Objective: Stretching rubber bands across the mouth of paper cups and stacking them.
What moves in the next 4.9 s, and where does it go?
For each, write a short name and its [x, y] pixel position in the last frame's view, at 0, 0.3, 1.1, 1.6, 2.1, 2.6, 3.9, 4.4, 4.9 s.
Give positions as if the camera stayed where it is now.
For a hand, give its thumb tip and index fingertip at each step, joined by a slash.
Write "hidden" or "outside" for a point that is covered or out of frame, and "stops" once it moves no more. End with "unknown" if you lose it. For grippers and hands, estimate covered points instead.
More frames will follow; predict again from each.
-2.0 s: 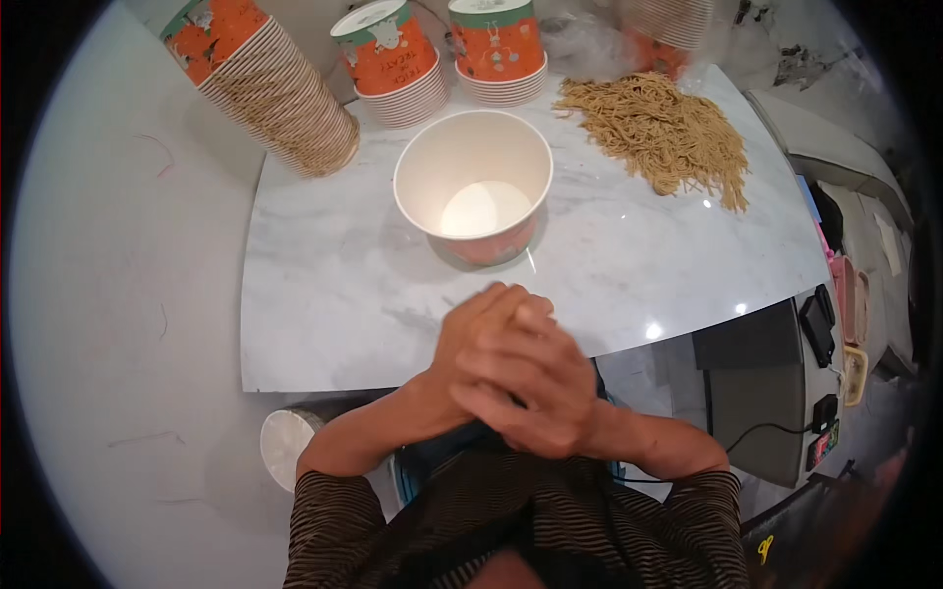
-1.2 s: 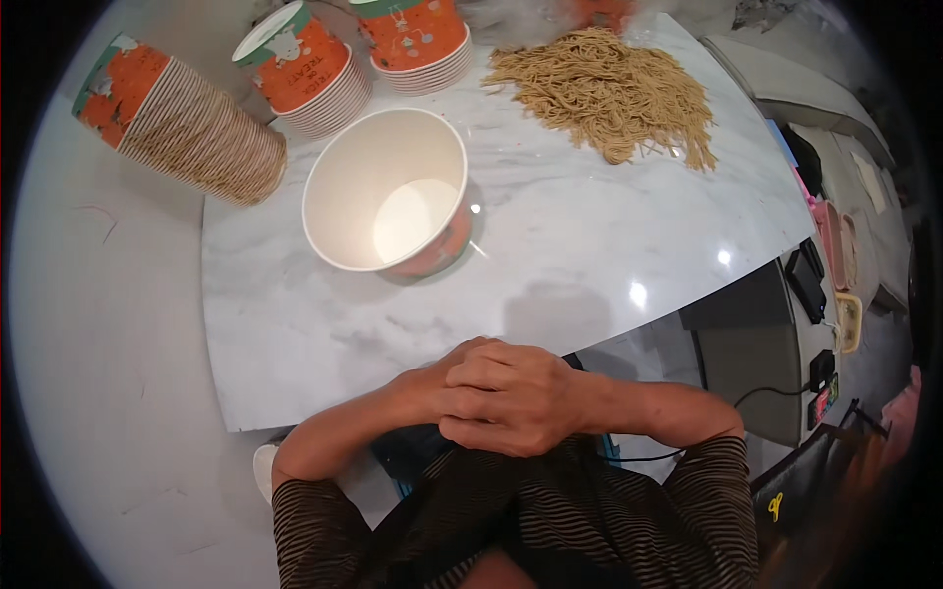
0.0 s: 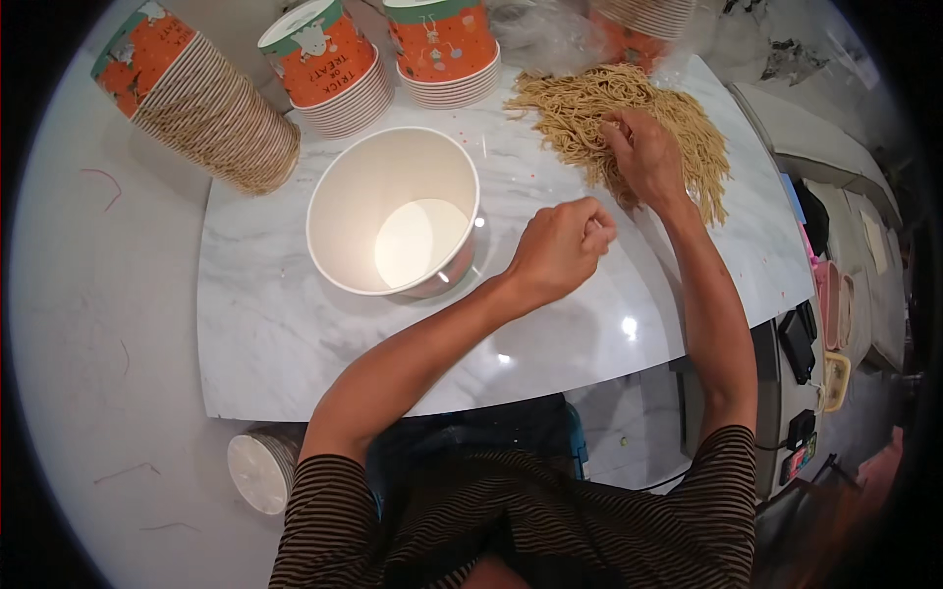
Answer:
piece of tan twine: hidden hidden hidden hidden hidden [626, 161] [577, 365] [508, 372] [532, 322]
left hand: [607, 230]/[602, 234] [608, 202]/[606, 202] [602, 133]/[611, 157] [612, 125]/[618, 134] [558, 331]/[563, 317] [634, 170]/[628, 163] [557, 376]/[553, 382] [490, 331]/[487, 324] [451, 327]/[453, 331]
right hand: [605, 131]/[607, 123] [601, 113]/[596, 110] [617, 130]/[613, 124] [614, 150]/[611, 145] [625, 133]/[620, 138] [611, 157]/[619, 158] [626, 129]/[627, 125] [498, 368]/[484, 345] [532, 281]/[533, 289]

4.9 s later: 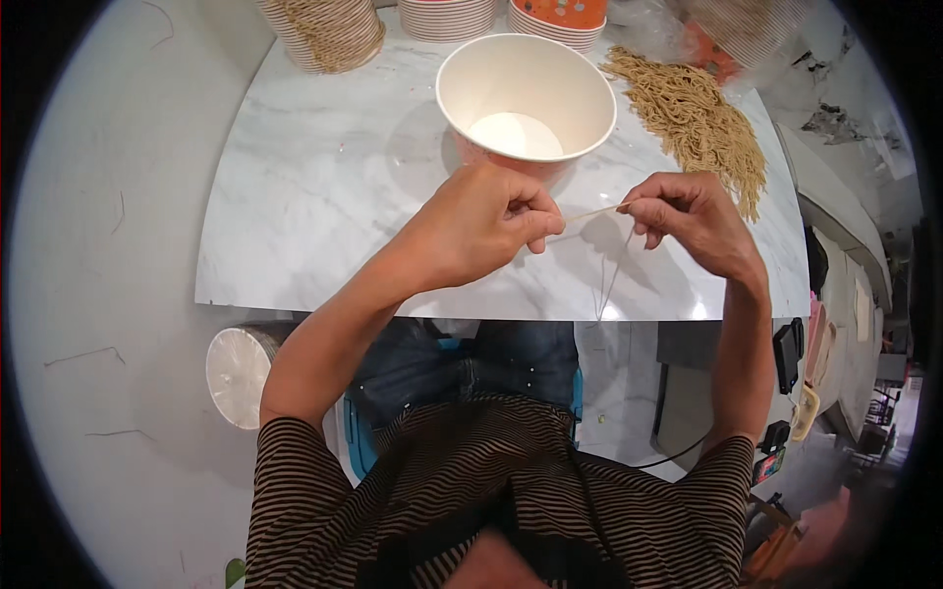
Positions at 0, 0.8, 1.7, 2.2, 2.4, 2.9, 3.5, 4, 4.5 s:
orange paper cup with white interior: [523, 110] [523, 110] [530, 106] [530, 111] [530, 110] [530, 109] [542, 106] [547, 106] [514, 96]
piece of tan twine: [626, 239] [610, 186] [631, 188] [642, 180] [642, 179] [640, 176] [640, 174] [647, 173] [624, 179]
left hand: [554, 224]/[547, 232] [583, 241]/[563, 252] [549, 171]/[566, 129] [545, 182]/[536, 168] [544, 179]/[528, 168] [540, 179]/[527, 166] [549, 171]/[554, 132] [561, 158]/[572, 150] [554, 105]/[553, 124]
right hand: [631, 204]/[624, 215] [578, 253]/[574, 219] [600, 210]/[594, 211] [582, 202]/[579, 206] [583, 198]/[579, 202] [582, 193]/[574, 196] [575, 184]/[568, 187] [581, 178]/[573, 185] [562, 194]/[551, 203]

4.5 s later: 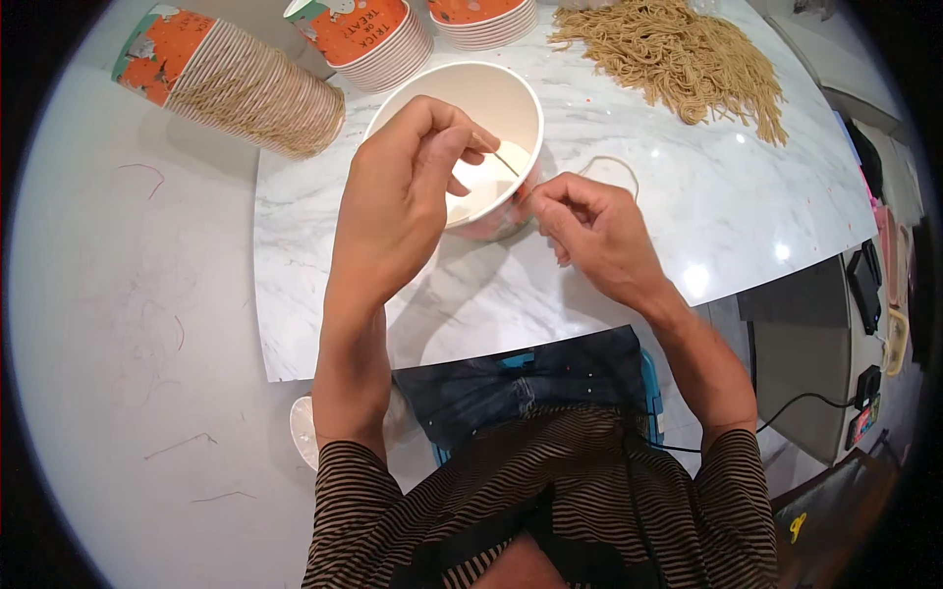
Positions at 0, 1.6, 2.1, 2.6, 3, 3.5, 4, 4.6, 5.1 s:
piece of tan twine: [586, 166] [567, 162] [555, 173] [535, 180] [542, 181] [556, 184] [549, 191] stops
left hand: [461, 132]/[474, 148] [521, 172]/[523, 168] [518, 143]/[517, 164] [511, 140]/[516, 133] [533, 182]/[537, 140] [528, 165]/[534, 158] [521, 159]/[520, 157] [504, 164]/[509, 159] [519, 167]/[518, 178]
right hand: [530, 208]/[527, 218] [589, 139]/[576, 125] [564, 187]/[548, 158] [552, 188]/[557, 187] [557, 180]/[563, 193] [565, 162]/[546, 153] [538, 165]/[537, 169] [539, 167]/[532, 164] [543, 167]/[537, 158]

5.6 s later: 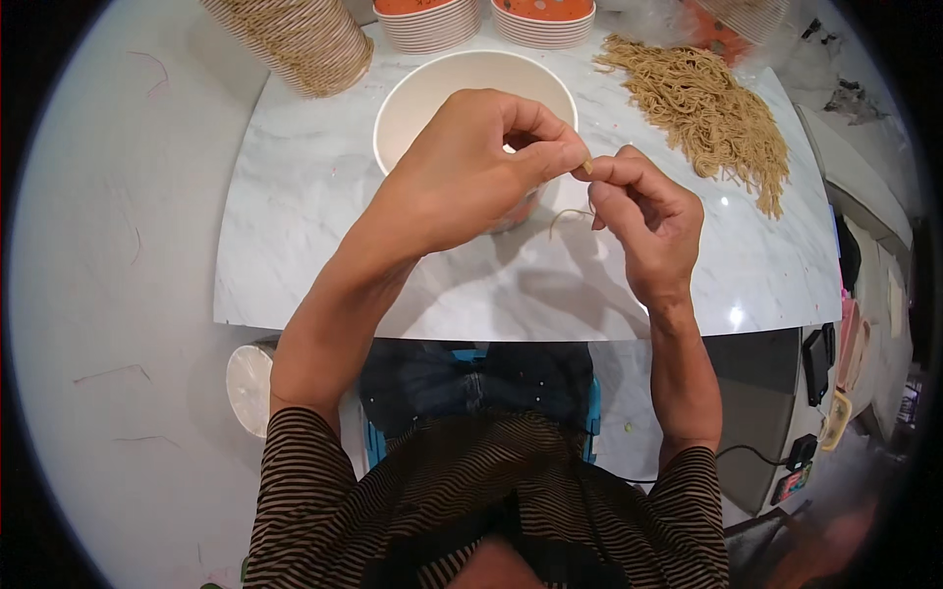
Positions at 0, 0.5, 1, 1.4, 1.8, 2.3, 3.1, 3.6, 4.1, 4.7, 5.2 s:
piece of tan twine: [584, 211] [584, 206] [588, 193] [600, 190] [620, 181] [647, 186] [666, 230] [687, 248] [707, 262] [657, 266] [623, 265]
left hand: [576, 154]/[563, 172] [575, 154]/[569, 159] [565, 140]/[563, 128] [557, 145]/[561, 133] [554, 158]/[568, 151] [605, 182]/[609, 170] [567, 201]/[569, 192] [627, 224]/[626, 212] [581, 209]/[585, 204] [558, 211]/[575, 194] [533, 198]/[545, 188]
right hand: [592, 189]/[578, 177] [594, 170]/[572, 176] [593, 182]/[577, 185] [608, 183]/[591, 188] [637, 174]/[617, 183] [679, 178]/[649, 159] [697, 241]/[676, 240] [706, 260]/[679, 255] [735, 279]/[715, 276] [681, 274]/[665, 275] [651, 289]/[641, 289]

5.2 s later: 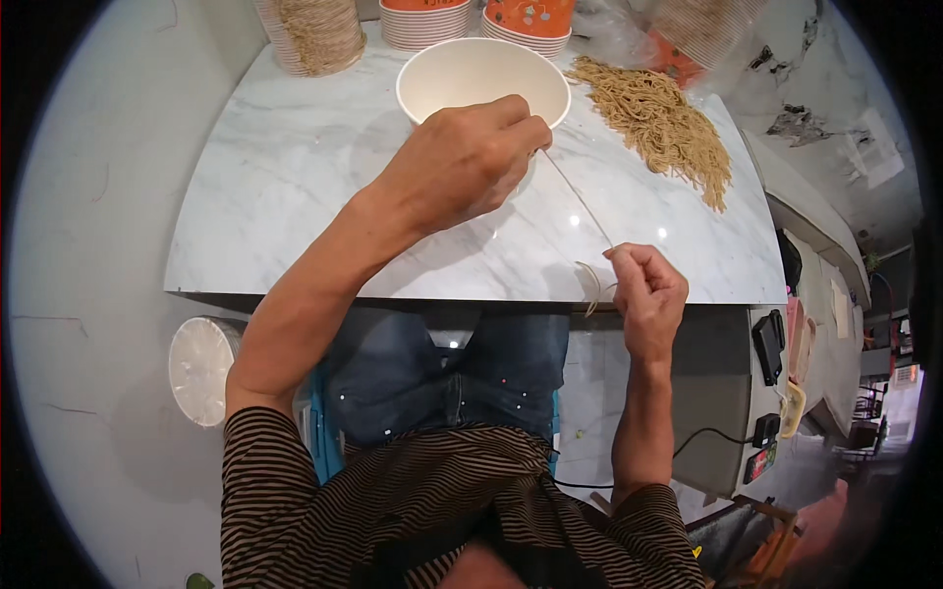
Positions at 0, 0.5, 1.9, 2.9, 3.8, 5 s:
orange paper cup with white interior: [483, 103] [483, 103] [454, 82] [420, 93] [420, 93] [413, 88]
piece of tan twine: [597, 224] [539, 208] [542, 44] [505, 78] [466, 61] [521, 91]
left hand: [523, 157]/[535, 146] [429, 130]/[450, 122] [549, 123]/[557, 77] [493, 114]/[501, 93] [573, 109]/[557, 125] [464, 141]/[473, 103]
right hand: [618, 253]/[609, 255] [624, 301]/[623, 293] outside [611, 83]/[592, 68] [609, 95]/[588, 74] [591, 100]/[585, 105]

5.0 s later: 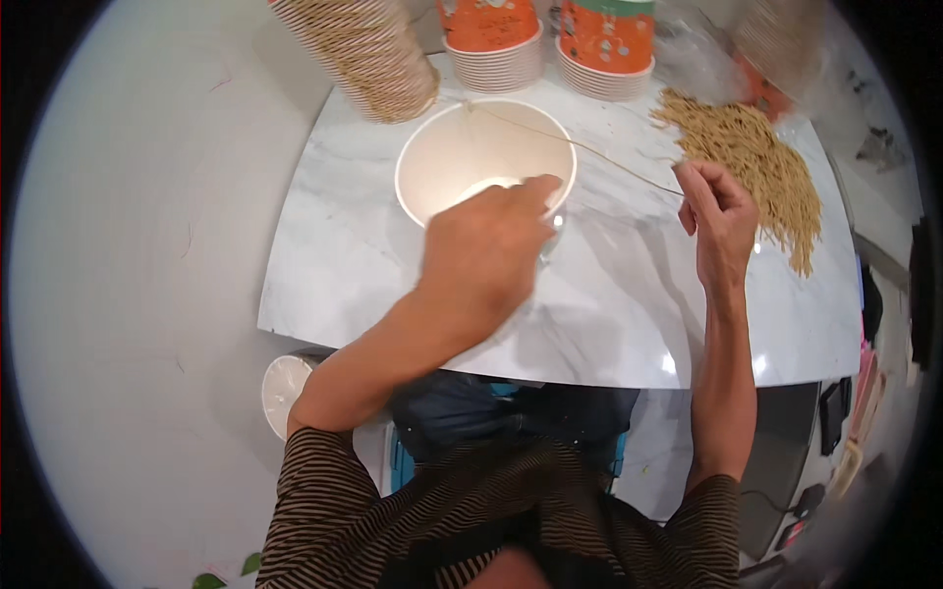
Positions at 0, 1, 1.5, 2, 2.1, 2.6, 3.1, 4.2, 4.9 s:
orange paper cup with white interior: [486, 174] [534, 189] [560, 191] [577, 180] [580, 181] [573, 183] [571, 182] [538, 191] [548, 191]
piece of tan twine: [604, 158] [609, 148] [629, 146] [644, 138] [647, 139] [637, 138] [638, 140] [619, 219] [617, 228]
left hand: [542, 231]/[550, 192] [539, 251]/[525, 234] [520, 223]/[538, 203] [534, 203]/[539, 192] [539, 200]/[544, 189] [531, 220]/[538, 214] [530, 230]/[563, 191] [554, 257]/[554, 188] [566, 263]/[568, 194]
right hand: [678, 170]/[673, 173] [607, 247]/[605, 236] [625, 229]/[627, 223] [638, 213]/[638, 207] [639, 213]/[639, 208] [635, 215]/[639, 214] [631, 221]/[635, 217] [606, 249]/[615, 234] [608, 245]/[615, 232]

